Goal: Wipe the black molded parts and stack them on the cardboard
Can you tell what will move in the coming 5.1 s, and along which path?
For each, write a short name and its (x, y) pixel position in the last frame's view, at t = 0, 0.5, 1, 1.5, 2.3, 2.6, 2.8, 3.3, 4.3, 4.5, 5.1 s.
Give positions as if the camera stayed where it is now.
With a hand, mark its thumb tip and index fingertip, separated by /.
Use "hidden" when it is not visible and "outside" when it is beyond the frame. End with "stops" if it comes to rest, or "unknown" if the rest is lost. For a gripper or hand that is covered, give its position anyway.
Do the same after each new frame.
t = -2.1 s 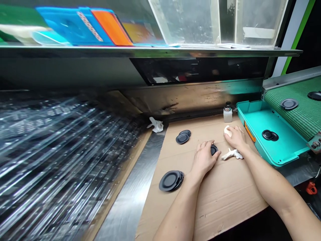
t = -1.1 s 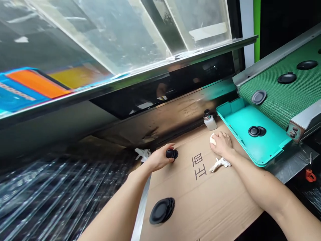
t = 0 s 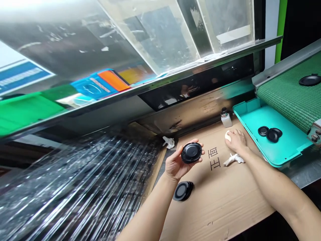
black round molded part: (310, 80) (310, 80) (310, 80) (276, 95) (207, 147) (208, 149) (210, 149) (208, 147) (212, 155) stops
cream wiping sponge: (228, 137) (231, 135) hidden hidden (205, 140) (204, 149) (208, 143) (212, 143) (223, 138) stops
left hand: (184, 143)/(198, 141) (199, 149)/(195, 142) (307, 85)/(303, 82) (283, 92)/(275, 84) (202, 145)/(206, 139) (203, 145)/(206, 141) (204, 145)/(208, 139) (201, 145)/(204, 141) (208, 149)/(209, 149) (208, 148)/(210, 150) (210, 149)/(212, 152)

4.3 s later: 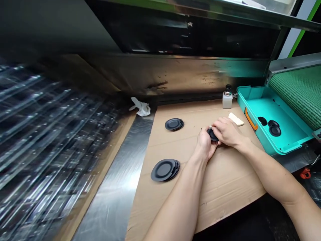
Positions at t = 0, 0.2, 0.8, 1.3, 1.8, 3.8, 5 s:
black round molded part: (213, 135) (213, 135) (214, 136) (210, 126) (213, 127) hidden hidden
left hand: (209, 127)/(213, 127) (210, 126)/(213, 128) (212, 127)/(215, 131) (221, 125)/(204, 112) (227, 130)/(209, 115) outside/(222, 232) (203, 223)/(215, 224)
right hand: (213, 127)/(213, 129) (215, 127)/(215, 130) (216, 128)/(216, 131) (224, 127)/(226, 130) (230, 121)/(230, 117) unknown

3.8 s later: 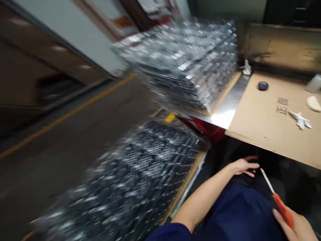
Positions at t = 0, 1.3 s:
left hand: (261, 173)/(261, 166) (249, 155)/(254, 162)

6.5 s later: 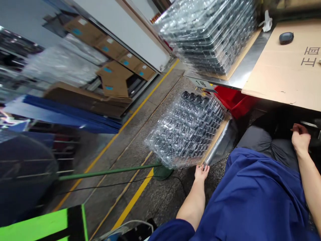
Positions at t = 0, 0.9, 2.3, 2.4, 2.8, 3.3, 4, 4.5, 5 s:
left hand: (204, 166)/(199, 163) (202, 167)/(196, 163) (197, 168)/(194, 165) (197, 168)/(194, 165) (196, 169)/(190, 165) (195, 170)/(189, 166) (191, 170)/(184, 165) stops

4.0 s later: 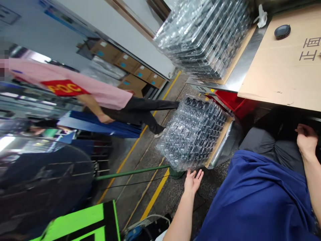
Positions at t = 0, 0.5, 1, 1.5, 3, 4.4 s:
right hand: (299, 127)/(298, 125) (300, 128)/(298, 125) (299, 128)/(298, 126) (300, 129)/(298, 126) (300, 129)/(299, 126) (310, 137)/(306, 134)

